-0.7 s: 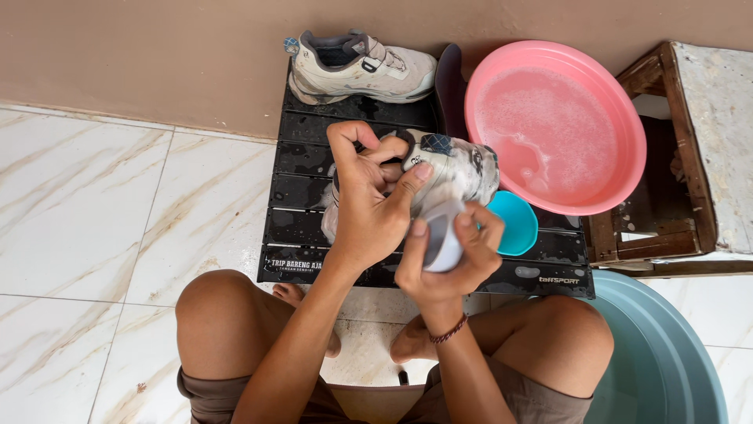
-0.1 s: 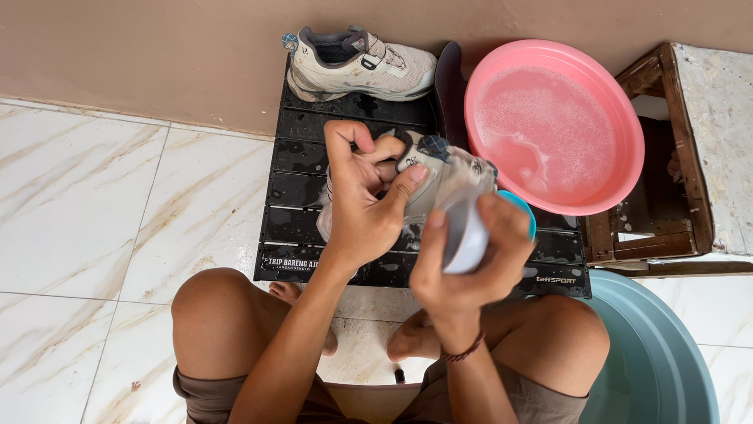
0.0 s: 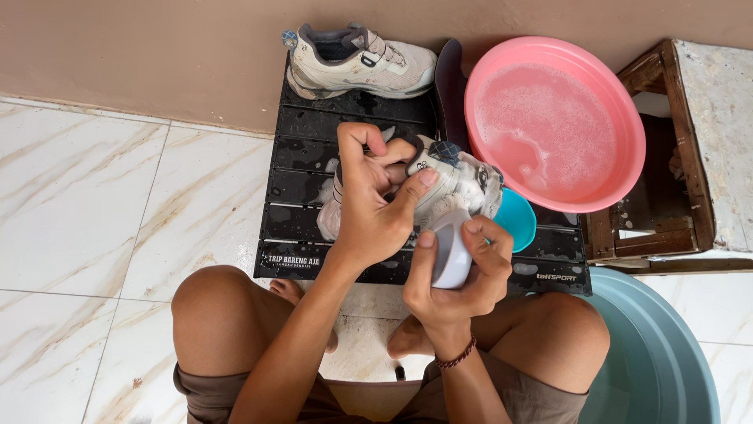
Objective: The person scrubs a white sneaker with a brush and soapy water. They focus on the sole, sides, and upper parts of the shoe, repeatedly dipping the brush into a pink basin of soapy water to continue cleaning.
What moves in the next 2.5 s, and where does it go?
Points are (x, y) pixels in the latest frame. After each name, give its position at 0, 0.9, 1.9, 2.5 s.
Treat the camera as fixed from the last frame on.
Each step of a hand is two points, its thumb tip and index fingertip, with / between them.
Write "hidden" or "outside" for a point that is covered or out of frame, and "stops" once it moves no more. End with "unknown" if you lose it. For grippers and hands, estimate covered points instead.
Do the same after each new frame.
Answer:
soapy white sneaker: (411, 191) (388, 212) (379, 211) (376, 210)
grey-white scrub brush: (449, 247) (500, 231) (483, 231) (479, 237)
left hand: (431, 168)/(382, 159) (440, 188)/(408, 185) (446, 192)/(425, 191) (438, 192)/(418, 199)
right hand: (429, 235)/(470, 235) (487, 215)/(504, 182) (469, 223)/(490, 188) (475, 226)/(483, 190)

